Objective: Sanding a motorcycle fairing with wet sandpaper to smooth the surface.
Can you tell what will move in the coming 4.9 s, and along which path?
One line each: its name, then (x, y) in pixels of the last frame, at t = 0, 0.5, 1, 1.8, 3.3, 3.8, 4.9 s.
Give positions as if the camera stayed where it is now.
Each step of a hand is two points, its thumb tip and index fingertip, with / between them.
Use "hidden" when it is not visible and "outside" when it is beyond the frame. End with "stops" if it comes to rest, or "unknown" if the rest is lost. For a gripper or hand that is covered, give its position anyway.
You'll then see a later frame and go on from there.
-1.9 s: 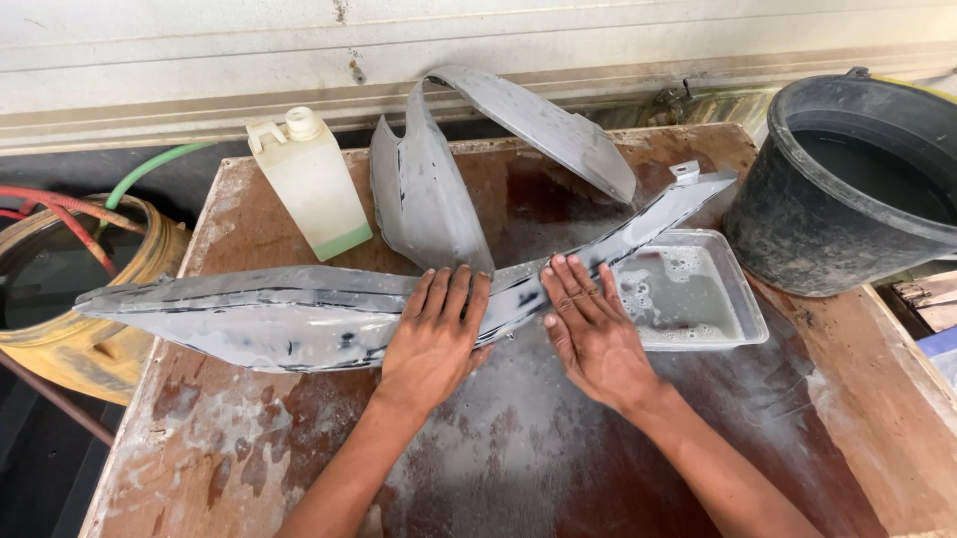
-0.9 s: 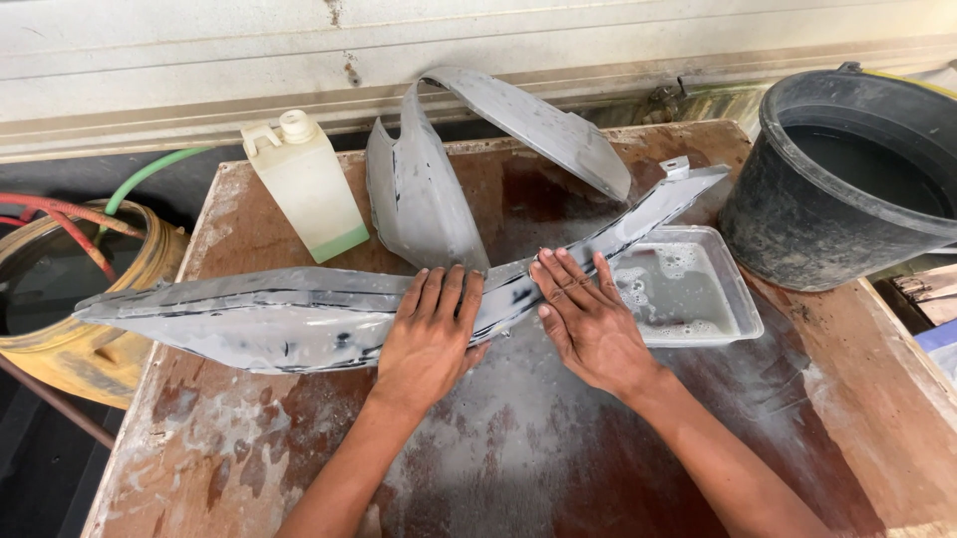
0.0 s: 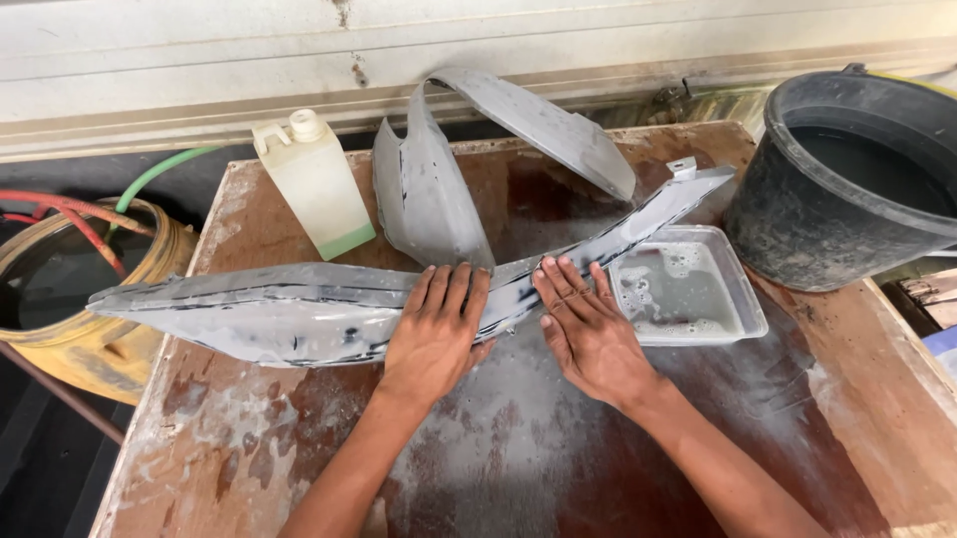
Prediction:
right hand: (543, 316)/(532, 272) (558, 299)/(546, 257) (566, 294)/(558, 253) (552, 306)/(543, 264) (525, 334)/(509, 291) (516, 334)/(500, 295) (560, 307)/(560, 255)

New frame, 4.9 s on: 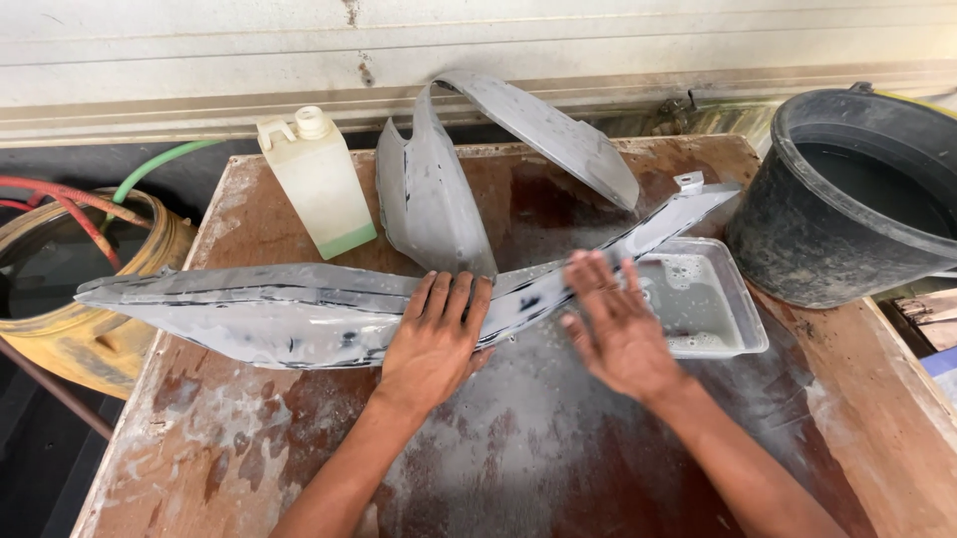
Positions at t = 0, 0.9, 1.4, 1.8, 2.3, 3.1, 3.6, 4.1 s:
long grey motorcycle fairing panel: (377, 312) (382, 318) (379, 323) (379, 322) (383, 319) (385, 305) (395, 298) (398, 306)
left hand: (481, 347)/(482, 279) (481, 350)/(486, 285) (478, 350)/(484, 290) (485, 342)/(484, 288) (478, 351)/(486, 286) (476, 343)/(480, 271) (497, 333)/(496, 260) (496, 338)/(504, 267)
right hand: (561, 314)/(563, 261) (544, 326)/(531, 281) (562, 317)/(549, 278) (530, 342)/(512, 303) (522, 346)/(506, 307) (617, 287)/(599, 265) (675, 309)/(662, 305) (549, 329)/(521, 290)

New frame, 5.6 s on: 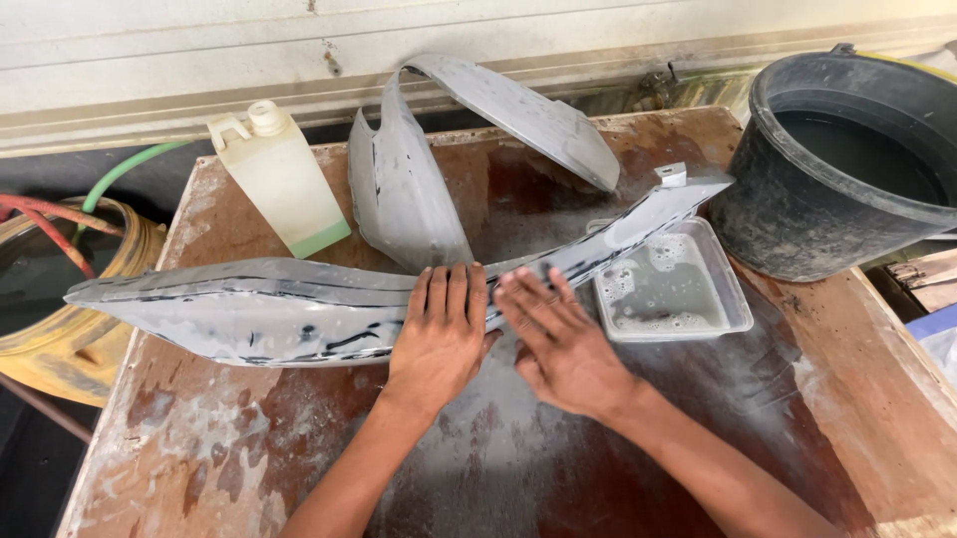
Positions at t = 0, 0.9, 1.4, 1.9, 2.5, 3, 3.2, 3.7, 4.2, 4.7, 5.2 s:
long grey motorcycle fairing panel: (374, 312) (370, 315) (369, 317) (366, 322) (366, 325) (365, 327) (366, 327) (361, 333) (360, 336) stops
left hand: (489, 329)/(474, 263) (490, 328)/(474, 265) (487, 331)/(475, 267) (486, 333)/(475, 271) (484, 338)/(473, 274) (483, 340)/(473, 274) (481, 336)/(475, 272) (477, 343)/(475, 279) stops
right hand: (522, 342)/(495, 293) (569, 311)/(537, 269) (563, 314)/(528, 277) (546, 318)/(507, 281) (546, 329)/(504, 299) (562, 325)/(530, 283) (561, 327)/(530, 286) (540, 338)/(506, 299) (538, 346)/(502, 305) (546, 336)/(504, 299) (570, 328)/(533, 288)

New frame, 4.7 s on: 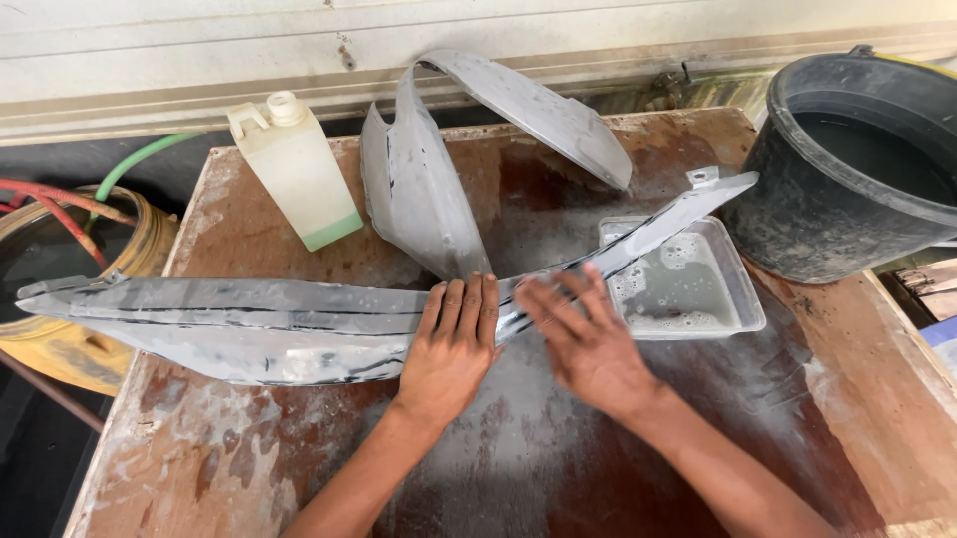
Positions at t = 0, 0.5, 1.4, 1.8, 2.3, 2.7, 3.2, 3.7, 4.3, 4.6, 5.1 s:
long grey motorcycle fairing panel: (372, 329) (369, 332) (369, 335) (371, 334) (370, 336) (370, 335) (370, 333) (371, 332) (358, 331) (354, 333) (353, 340)
left hand: (491, 337)/(491, 275) (488, 337)/(489, 279) (491, 332)/(491, 278) (491, 333)/(493, 278) (490, 340)/(492, 281) (490, 334)/(490, 281) (492, 338)/(492, 279) (497, 339)/(495, 279) (473, 360)/(465, 277) (454, 366)/(463, 281) (450, 372)/(458, 290)
right hand: (557, 331)/(517, 293) (581, 323)/(546, 283) (577, 326)/(547, 282) (560, 335)/(526, 296) (588, 322)/(558, 281) (568, 336)/(530, 297) (577, 322)/(541, 285) (603, 303)/(576, 257) (571, 304)/(566, 261) (507, 352)/(489, 305) (486, 377)/(485, 305)

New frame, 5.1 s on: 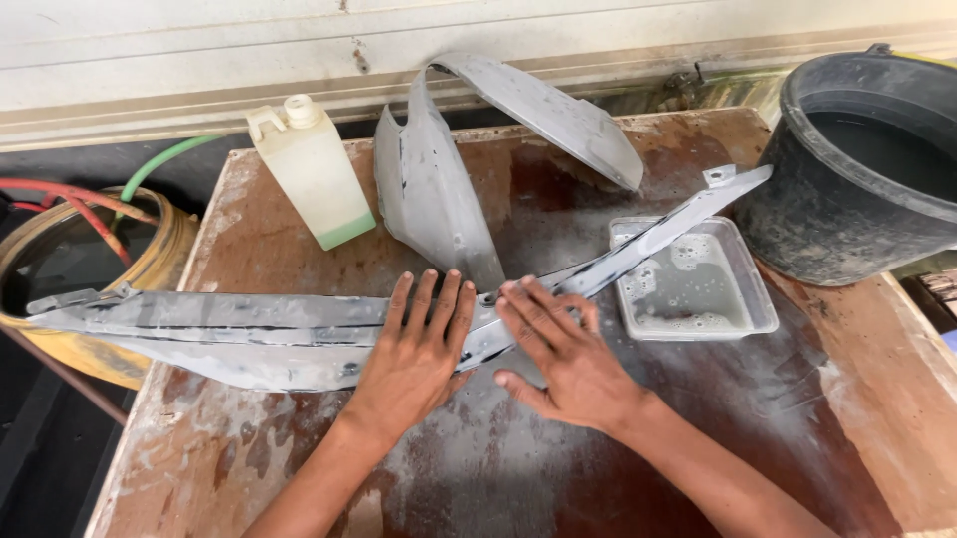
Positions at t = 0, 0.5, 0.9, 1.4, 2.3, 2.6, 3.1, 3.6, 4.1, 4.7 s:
long grey motorcycle fairing panel: (366, 335) (359, 339) (395, 337) (374, 347) (370, 351) (367, 349) (363, 350) (359, 341) (350, 352) (368, 348)
left hand: (460, 368)/(468, 287) (441, 375)/(448, 284) (513, 360)/(504, 274) (469, 372)/(488, 284) (476, 373)/(484, 289) (476, 371)/(483, 288) (474, 372)/(479, 289) (471, 359)/(469, 280) (479, 362)/(461, 281) (506, 360)/(492, 283)
right hand: (496, 373)/(496, 301) (583, 306)/(573, 275) (679, 280)/(678, 282) (614, 273)/(600, 258) (542, 334)/(539, 275) (562, 310)/(560, 252) (549, 324)/(550, 262) (527, 375)/(521, 311) (534, 362)/(510, 305) (549, 354)/(538, 286)

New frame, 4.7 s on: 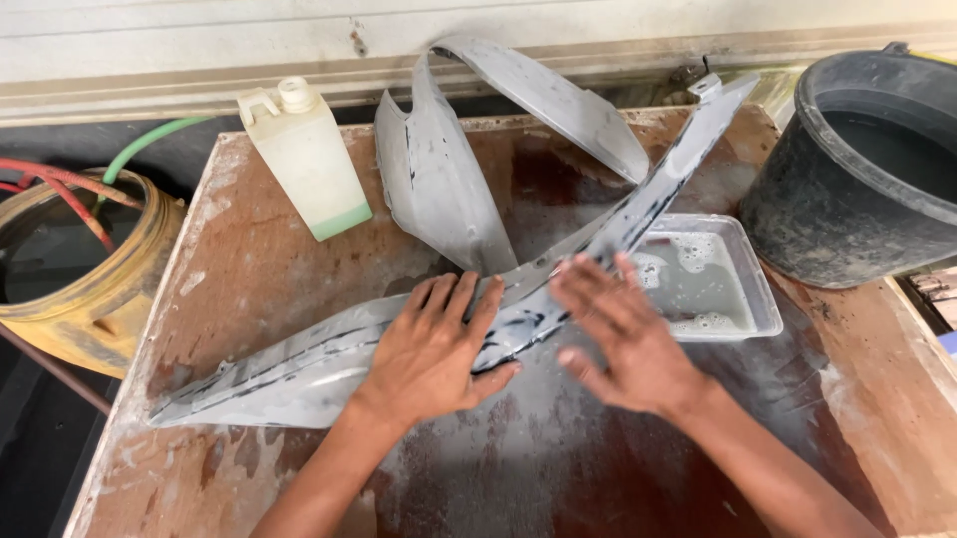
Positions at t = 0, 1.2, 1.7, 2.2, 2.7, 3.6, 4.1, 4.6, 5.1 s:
right hand: (555, 353)/(545, 283) (556, 381)/(535, 311) (560, 354)/(544, 279) (564, 353)/(544, 289) (553, 364)/(543, 286) (582, 330)/(569, 268) (551, 369)/(539, 295) (569, 344)/(554, 279) (549, 364)/(540, 289)

